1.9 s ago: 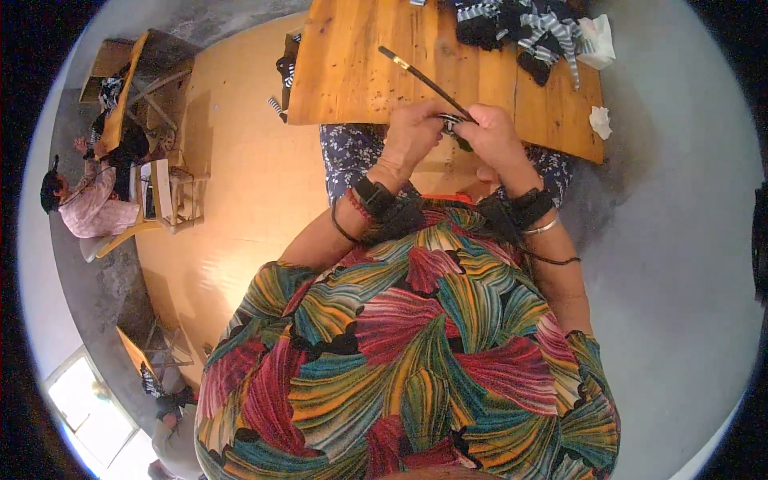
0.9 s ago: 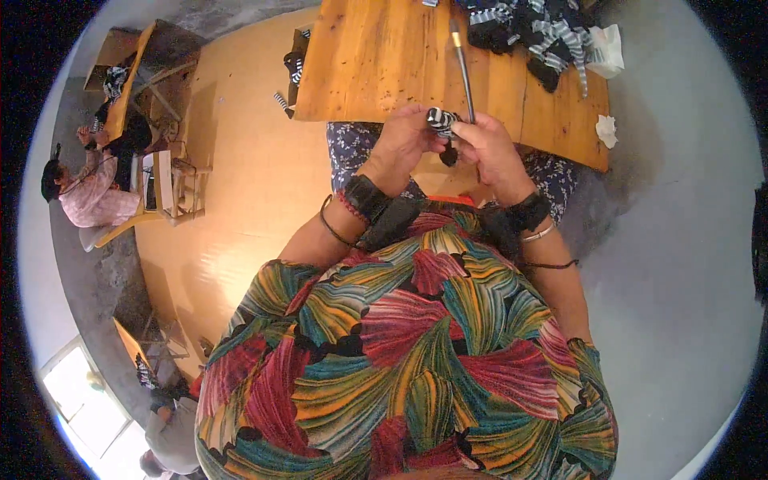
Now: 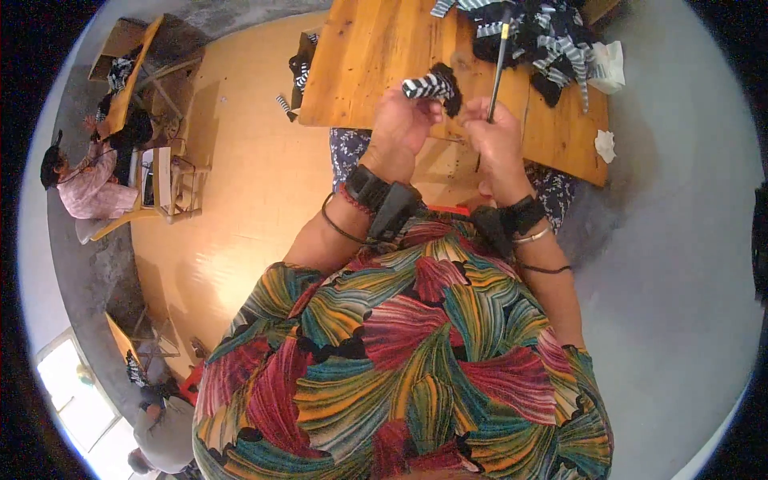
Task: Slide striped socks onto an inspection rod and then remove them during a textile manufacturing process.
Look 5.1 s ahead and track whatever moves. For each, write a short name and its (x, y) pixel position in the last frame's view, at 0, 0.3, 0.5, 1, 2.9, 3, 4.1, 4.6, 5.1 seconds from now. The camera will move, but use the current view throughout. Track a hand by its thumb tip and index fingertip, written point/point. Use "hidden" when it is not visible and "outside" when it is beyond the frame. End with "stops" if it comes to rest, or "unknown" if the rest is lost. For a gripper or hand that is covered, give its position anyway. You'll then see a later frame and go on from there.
black and white striped sock: (434, 88) (438, 92) (450, 104) (462, 114) (414, 104) (409, 103) (409, 90) (397, 75) (407, 78)
dark inspection rod with gold band: (494, 90) (488, 75) (495, 76) (505, 83) (475, 100) (474, 106) (446, 123) (428, 106) (443, 105)
left hand: (421, 84)/(428, 84) (424, 84)/(425, 84) (439, 91)/(442, 88) (454, 111)/(467, 104) (393, 74)/(412, 72) (383, 70)/(405, 67) (412, 65)/(417, 77) (425, 82)/(431, 88) (381, 39)/(394, 33)
right hand: (464, 117)/(466, 106) (459, 108)/(459, 102) (461, 115)/(460, 110) (472, 124)/(474, 121) (484, 136)/(476, 132) (488, 140)/(480, 140) (468, 148)/(463, 160) (437, 118)/(436, 134) (462, 128)/(465, 138)

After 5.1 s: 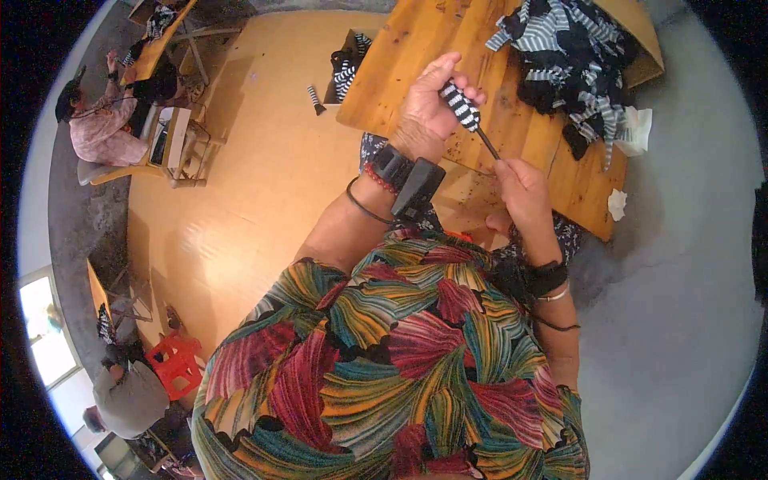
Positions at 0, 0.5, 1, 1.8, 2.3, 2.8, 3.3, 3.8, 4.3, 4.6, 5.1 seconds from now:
black and white striped sock: (458, 104) (451, 105) (449, 106) (449, 102) (465, 94) (457, 66) (467, 83) (470, 97) (478, 113) (475, 97) (482, 107)
dark inspection rod with gold band: (484, 138) (488, 157) (488, 175) (486, 162) (490, 145) (487, 126) (486, 128) (496, 142) (500, 143) (489, 136) (501, 147)
left hand: (445, 60)/(456, 56) (452, 62)/(456, 56) (437, 60)/(458, 56) (445, 65)/(456, 57) (467, 71)/(459, 59) (482, 61)/(471, 46) (497, 101)/(496, 90) (454, 51)/(457, 49) (492, 78)/(496, 70) (496, 82)/(488, 76) (475, 68)/(482, 64)
right hand: (497, 164)/(496, 174) (509, 188)/(509, 203) (513, 202)/(519, 217) (508, 196)/(511, 211) (502, 185)/(495, 197) (500, 166)/(490, 182) (498, 158)/(494, 176) (509, 178)/(499, 191) (514, 170)/(509, 186) (499, 158)/(491, 179) (510, 170)/(502, 190)

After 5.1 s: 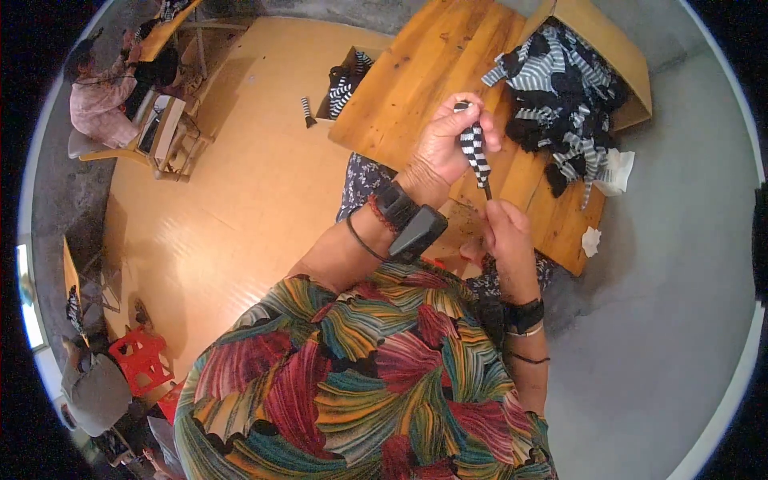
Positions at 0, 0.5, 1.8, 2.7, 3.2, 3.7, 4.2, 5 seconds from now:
black and white striped sock: (473, 144) (482, 144) (479, 165) (487, 148) (491, 137) (491, 125) (473, 122) (488, 135)
dark inspection rod with gold band: (485, 182) (492, 189) (486, 192) (497, 196) (499, 188) (500, 179) (488, 171) (495, 179)
left hand: (472, 106)/(478, 103) (497, 130)/(493, 118) (502, 136)/(498, 129) (486, 117)/(498, 123) (483, 97)/(489, 107) (498, 102)/(501, 108) (483, 116)/(496, 124) (478, 101)/(490, 111)
right hand: (491, 205)/(481, 223) (495, 206)/(486, 224) (489, 209)/(486, 225) (501, 226)/(494, 241) (500, 218)/(492, 234) (500, 204)/(491, 220) (493, 187)/(487, 206) (499, 201)/(490, 217)

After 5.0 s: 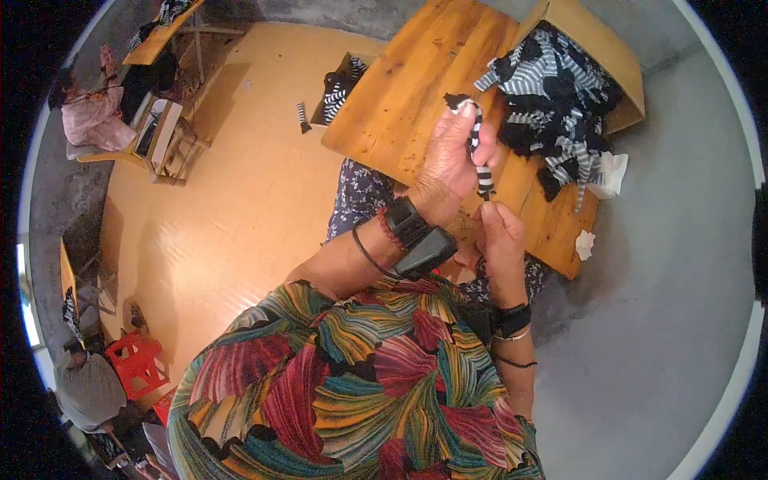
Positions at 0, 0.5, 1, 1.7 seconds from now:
black and white striped sock: (475, 139) (456, 130) (464, 135) (476, 148)
left hand: (466, 106)/(478, 116) (474, 120)/(477, 118) (448, 89)/(465, 104) (458, 110)/(481, 110)
right hand: (489, 205)/(480, 221) (478, 190)/(479, 210) (489, 195)/(489, 215) (487, 201)/(481, 213)

